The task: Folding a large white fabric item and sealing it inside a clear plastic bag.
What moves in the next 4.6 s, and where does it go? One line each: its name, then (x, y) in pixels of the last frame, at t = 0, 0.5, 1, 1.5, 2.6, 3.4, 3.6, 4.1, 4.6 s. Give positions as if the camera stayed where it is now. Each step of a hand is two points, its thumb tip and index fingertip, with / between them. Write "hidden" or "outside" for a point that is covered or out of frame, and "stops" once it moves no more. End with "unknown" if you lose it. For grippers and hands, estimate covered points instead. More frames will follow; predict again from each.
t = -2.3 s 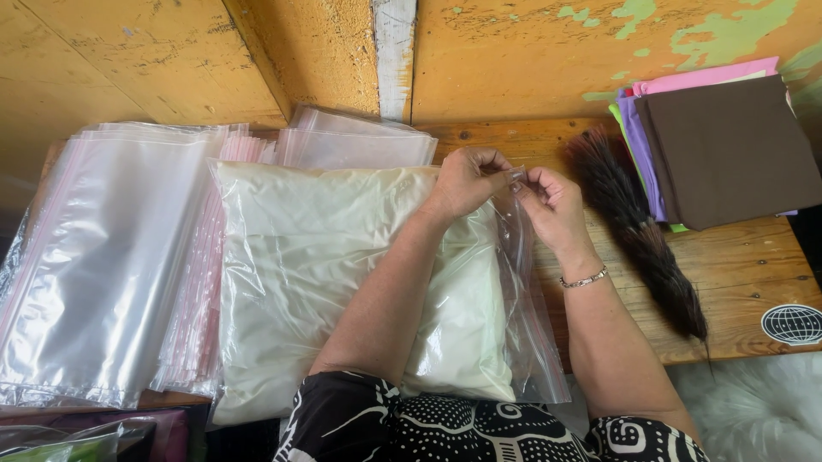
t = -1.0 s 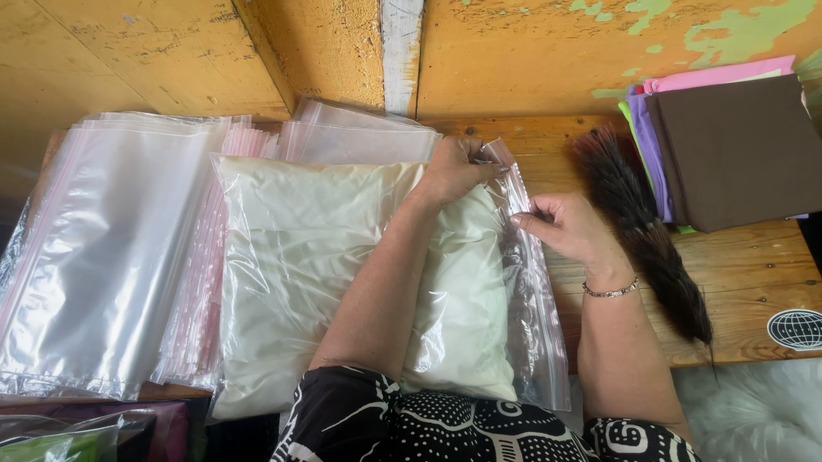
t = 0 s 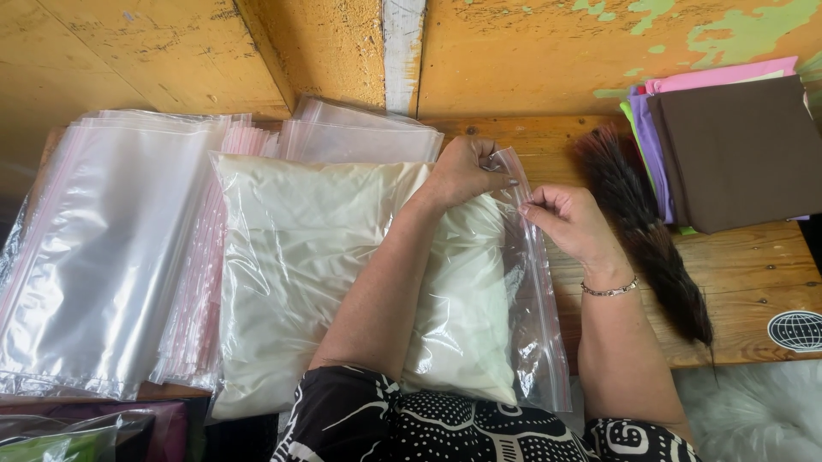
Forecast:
left hand: (509, 184)/(508, 173) (506, 183)/(507, 169) (510, 191)/(515, 173) (511, 185)/(517, 167) (502, 196)/(498, 141) (504, 197)/(512, 157) (505, 201)/(513, 162) (506, 186)/(512, 169) (511, 190)/(518, 170)
right hand: (521, 209)/(522, 216) (518, 212)/(522, 213) (514, 207)/(517, 202) (513, 212)/(516, 212) (516, 227)/(522, 230) (519, 231)/(518, 231) (510, 218)/(513, 211) (513, 216)/(514, 211) (514, 206)/(516, 205)

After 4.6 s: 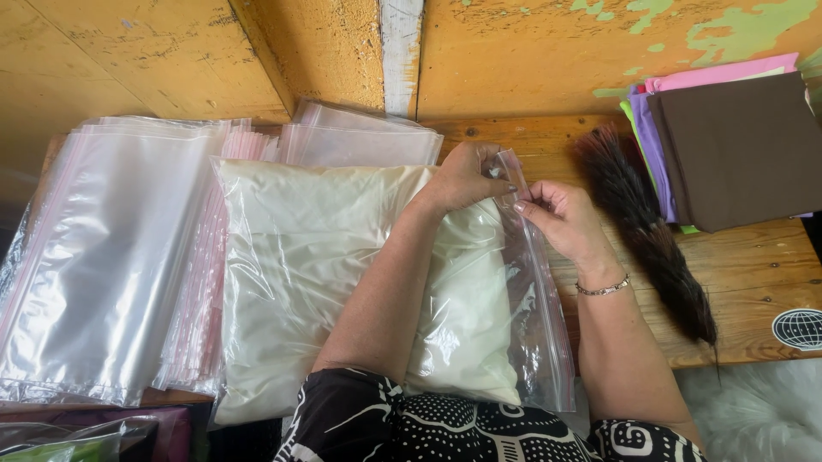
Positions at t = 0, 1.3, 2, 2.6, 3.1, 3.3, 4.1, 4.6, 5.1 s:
left hand: (512, 190)/(519, 169) (515, 181)/(515, 178) (506, 185)/(510, 163) (504, 196)/(509, 157) (501, 195)/(509, 143) (501, 197)/(508, 149) (498, 197)/(511, 142) (500, 195)/(514, 148) (499, 187)/(512, 151)
right hand: (515, 206)/(517, 204) (517, 192)/(517, 190) (520, 215)/(522, 215) (514, 227)/(519, 226) (518, 220)/(528, 232) (521, 222)/(525, 231) (520, 250)/(519, 237) (508, 220)/(516, 219) (535, 198)/(531, 196)

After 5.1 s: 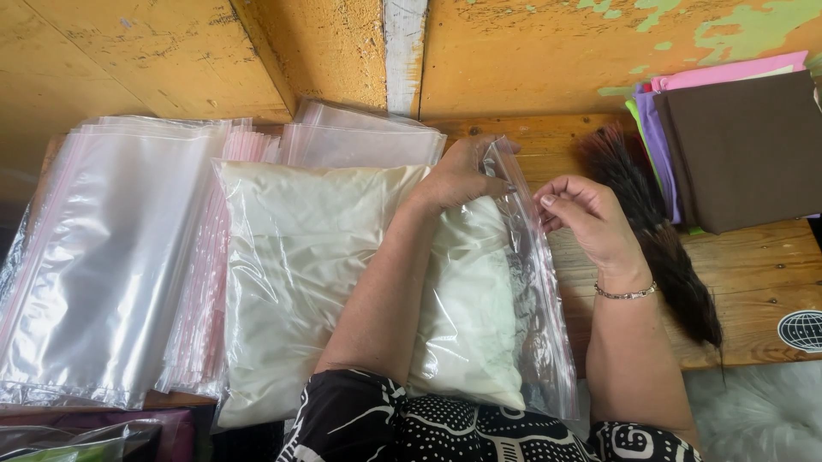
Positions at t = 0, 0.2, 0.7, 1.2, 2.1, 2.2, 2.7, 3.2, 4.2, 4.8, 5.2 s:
clear zip bag containing white fabric cushion: (385, 285) (387, 285) (386, 286) (387, 286) (388, 286) (387, 285) (384, 285) (383, 288) (392, 274) stops
left hand: (505, 189)/(517, 153) (510, 189)/(522, 158) (519, 194)/(526, 176) (523, 193)/(531, 178) (514, 168)/(516, 166) (511, 165)/(514, 164) (506, 165)/(510, 165) (510, 162)/(506, 171) (528, 234)/(523, 202) (529, 237)/(529, 199) (526, 234)/(529, 201)
right hand: (541, 201)/(537, 198) (513, 214)/(520, 201) (522, 211)/(520, 209) (516, 202)/(518, 207) (520, 204)/(524, 213) (523, 214)/(528, 221) (530, 260)/(536, 276) (536, 318)/(539, 331) (548, 299)/(559, 277) (542, 278)/(549, 259) (535, 234)/(536, 240)

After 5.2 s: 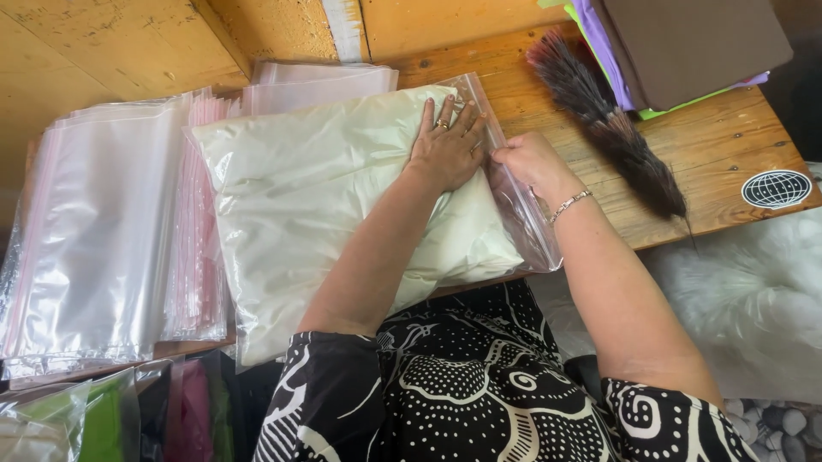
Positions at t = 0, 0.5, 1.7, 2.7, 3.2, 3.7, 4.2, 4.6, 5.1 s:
right hand: (495, 152)/(498, 158) (528, 222)/(536, 235) (509, 222)/(513, 201) (517, 185)/(528, 183) (517, 182)/(522, 179) (504, 170)/(502, 170) (509, 163)/(511, 166) (508, 163)/(513, 160) (492, 157)/(498, 151)

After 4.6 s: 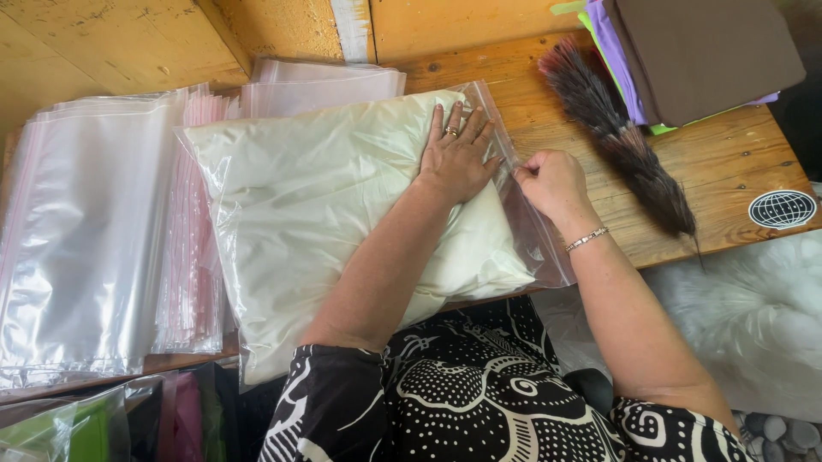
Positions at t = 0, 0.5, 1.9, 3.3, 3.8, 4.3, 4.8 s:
right hand: (516, 171)/(520, 169) (501, 165)/(506, 159) (501, 147)/(507, 146) (499, 149)/(504, 140) (497, 140)/(507, 142) (499, 134)/(507, 139) (499, 131)/(505, 140)

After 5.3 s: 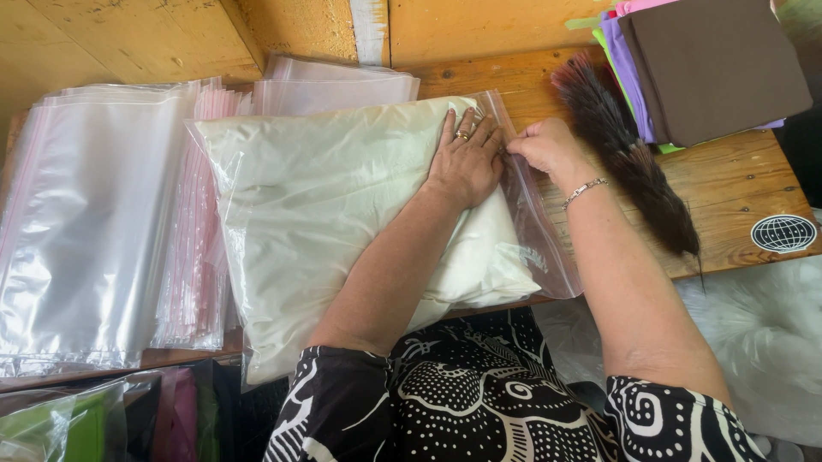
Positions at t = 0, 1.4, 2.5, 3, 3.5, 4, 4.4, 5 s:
left hand: (501, 157)/(500, 131) (500, 158)/(500, 130) (498, 157)/(500, 131) (499, 158)/(500, 131) (498, 157)/(499, 130) (499, 155)/(497, 129) (500, 136)/(504, 117) (528, 210)/(511, 208)
right hand: (503, 147)/(512, 150) (509, 163)/(511, 160) (522, 184)/(522, 184) (526, 198)/(526, 199) (540, 238)/(542, 244) (566, 276)/(558, 282) (564, 277)/(566, 286) (554, 278)/(565, 283)

